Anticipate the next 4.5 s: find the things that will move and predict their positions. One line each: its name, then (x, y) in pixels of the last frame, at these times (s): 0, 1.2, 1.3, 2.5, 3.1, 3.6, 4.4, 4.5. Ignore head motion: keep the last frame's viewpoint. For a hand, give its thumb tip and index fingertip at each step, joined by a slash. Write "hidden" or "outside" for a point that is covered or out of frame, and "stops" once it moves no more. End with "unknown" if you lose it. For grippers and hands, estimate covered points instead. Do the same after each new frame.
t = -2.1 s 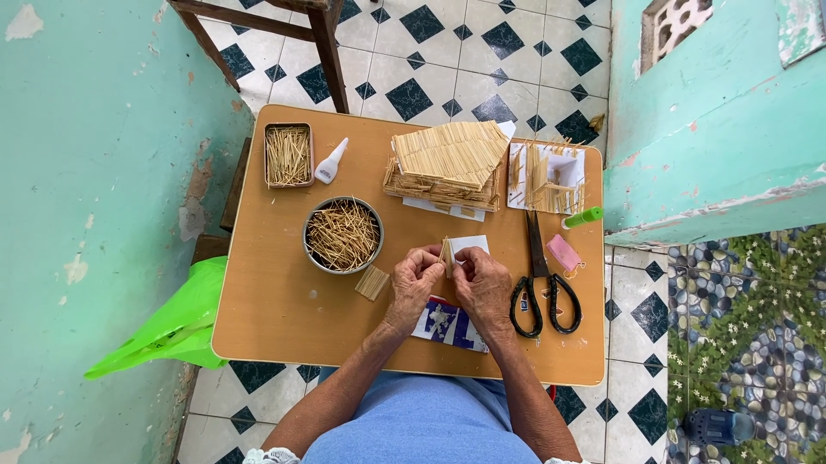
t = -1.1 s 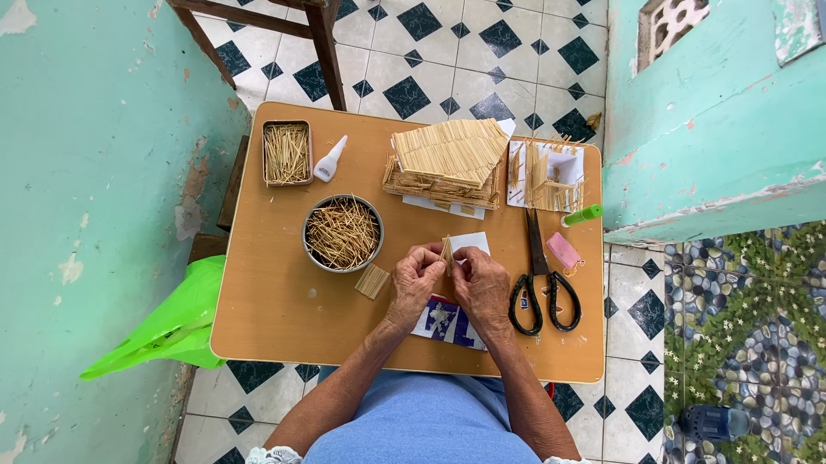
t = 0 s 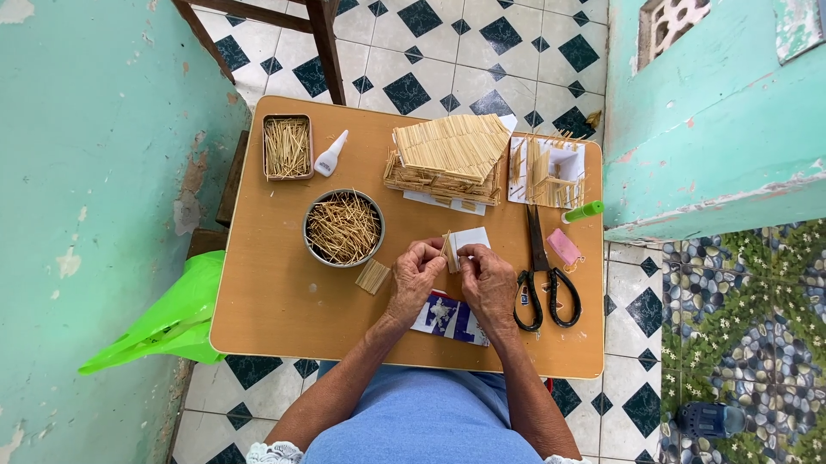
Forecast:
thin wooden stick: (445, 242) (446, 243) (446, 243) (444, 246) (448, 243) (456, 259) stops

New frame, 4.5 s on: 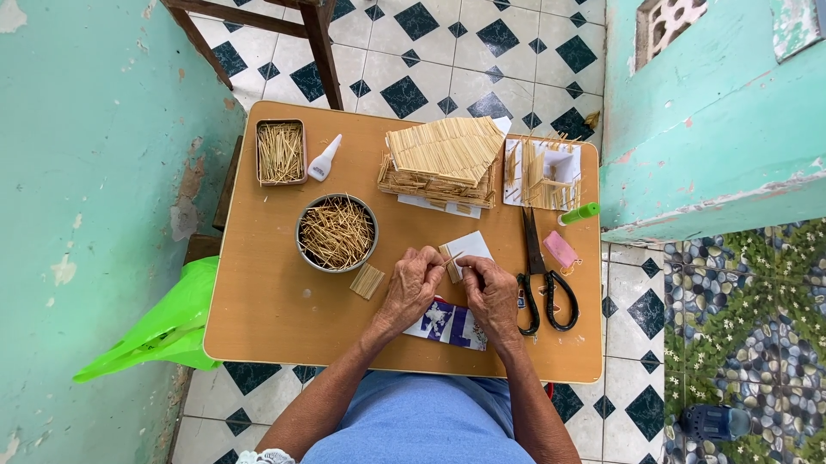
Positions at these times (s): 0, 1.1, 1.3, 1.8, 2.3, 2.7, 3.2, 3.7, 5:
right hand: (468, 265)/(458, 262) (463, 272)/(452, 266) (462, 271)/(450, 267) (463, 274)/(454, 269) (476, 280)/(472, 271) (462, 277)/(460, 274) (464, 279)/(457, 268) (477, 285)/(462, 259) (467, 287)/(460, 260)

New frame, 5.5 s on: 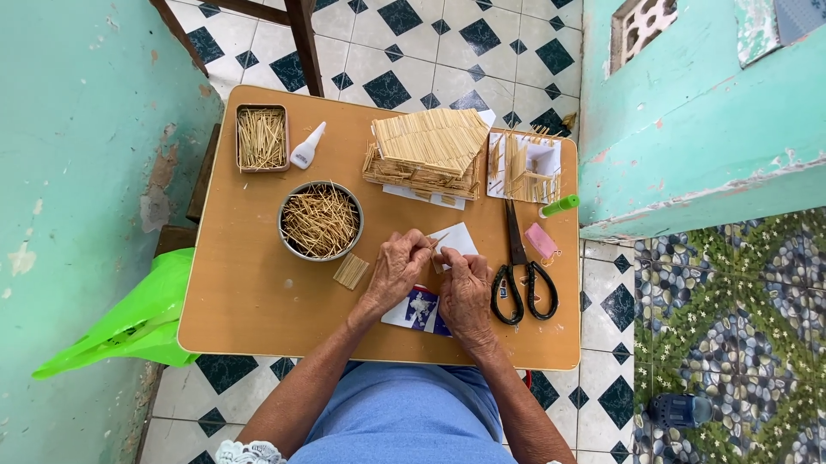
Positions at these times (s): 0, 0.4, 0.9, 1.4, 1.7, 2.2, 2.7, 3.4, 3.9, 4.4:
thin wooden stick: (440, 240) (440, 240) (438, 241) (436, 241) (442, 243) (449, 256) (447, 255) (442, 231) (442, 214) (452, 220)
left hand: (428, 249)/(429, 253) (427, 250)/(427, 255) (426, 249)/(427, 254) (426, 250)/(427, 254) (432, 254)/(433, 257) (442, 263)/(445, 260) (438, 256)/(440, 256) (439, 229)/(442, 236) (437, 224)/(440, 225) (453, 237)/(452, 237)
right hand: (452, 275)/(444, 249) (451, 276)/(447, 256) (451, 270)/(442, 247) (456, 271)/(452, 254) (462, 247)/(463, 234) (462, 239)/(464, 236) (460, 245)/(466, 240) (462, 255)/(467, 257) (464, 255)/(465, 261) (453, 257)/(456, 262)

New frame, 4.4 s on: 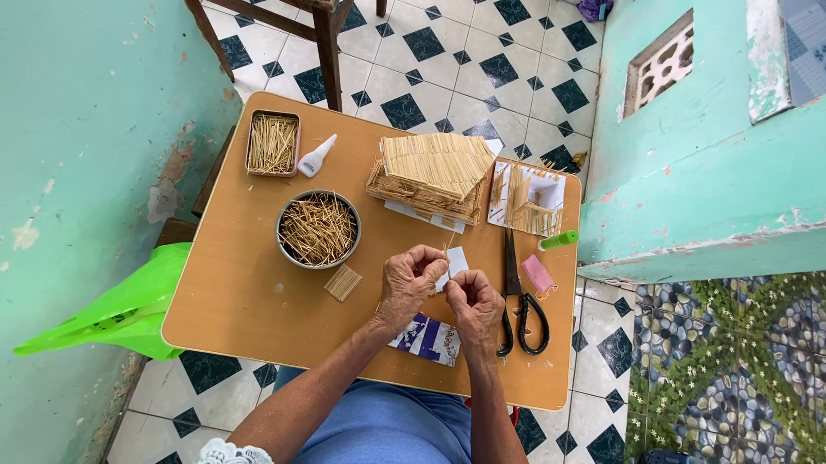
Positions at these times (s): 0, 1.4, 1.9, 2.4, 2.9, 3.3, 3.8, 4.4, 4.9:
thin wooden stick: (449, 242) (427, 226) (437, 236) (436, 232) (443, 239) (447, 248) (446, 247) (444, 243) (439, 237)
thin wooden stick: (449, 272) (440, 273) (436, 271) (435, 276) (434, 276) (434, 278) (436, 283) hidden hidden
left hand: (448, 259)/(447, 259) (418, 242)/(422, 248) (426, 245)/(430, 250) (427, 240)/(433, 245) (432, 244)/(436, 249) (436, 251)/(440, 255) (434, 250)/(438, 254) (430, 249)/(434, 253) (426, 248)/(431, 249)
right hand: (446, 280)/(449, 285) (446, 292)/(451, 296) (444, 288)/(447, 295) (443, 291)/(445, 297) (441, 292)/(444, 297) (438, 293)/(443, 297) (441, 296)/(443, 297) (448, 299)/(450, 294) (441, 296)/(442, 283)

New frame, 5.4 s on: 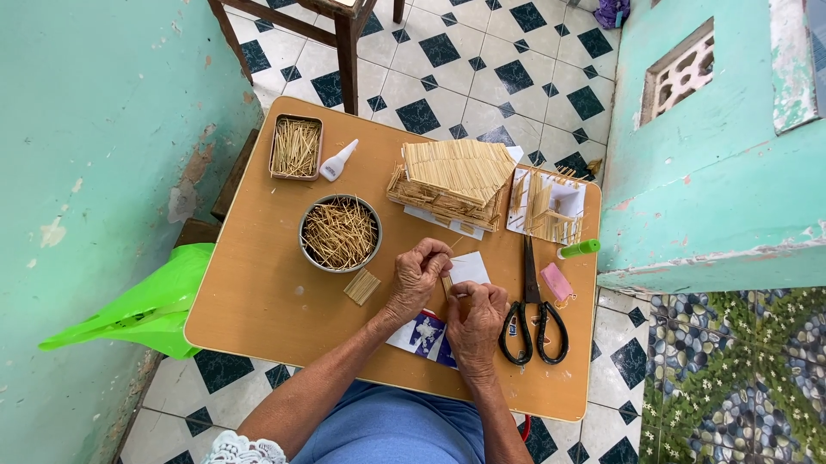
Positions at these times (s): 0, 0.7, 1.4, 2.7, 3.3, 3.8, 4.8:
thin wooden stick: (457, 242) (459, 244) (456, 245) (460, 247) (455, 242) (458, 242) (446, 305)
thin wooden stick: hidden hidden hidden hidden (476, 277) (476, 281) (451, 280)
left hand: (447, 251)/(452, 253) (450, 254)/(456, 258) (448, 256)/(453, 259) (451, 256)/(456, 258) (450, 253)/(452, 256) (451, 253)/(453, 254) (428, 310)/(425, 314)
right hand: (455, 297)/(459, 293) (453, 294)/(456, 292) (458, 295)/(455, 289) (466, 273)/(467, 275) (485, 293)/(487, 293) (479, 299)/(484, 300) (462, 297)/(463, 294)

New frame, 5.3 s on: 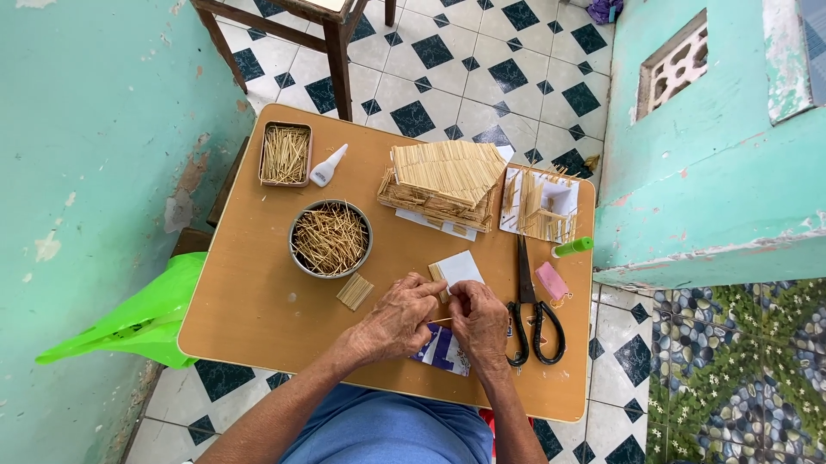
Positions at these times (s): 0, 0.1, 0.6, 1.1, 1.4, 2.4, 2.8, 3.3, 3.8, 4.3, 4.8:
thin wooden stick: (439, 321) (439, 320) (440, 317) (440, 315) (437, 315) (437, 315) (436, 314) (436, 315) (437, 307) stops
left hand: (421, 327)/(419, 322) (422, 326)/(420, 320) (421, 322)/(420, 317) (421, 321)/(422, 315) (420, 320)/(422, 313) (419, 321)/(417, 317) (419, 320)/(417, 316) (417, 320)/(423, 314) (416, 312)/(415, 311) (416, 311)/(415, 309) (423, 306)/(428, 302)

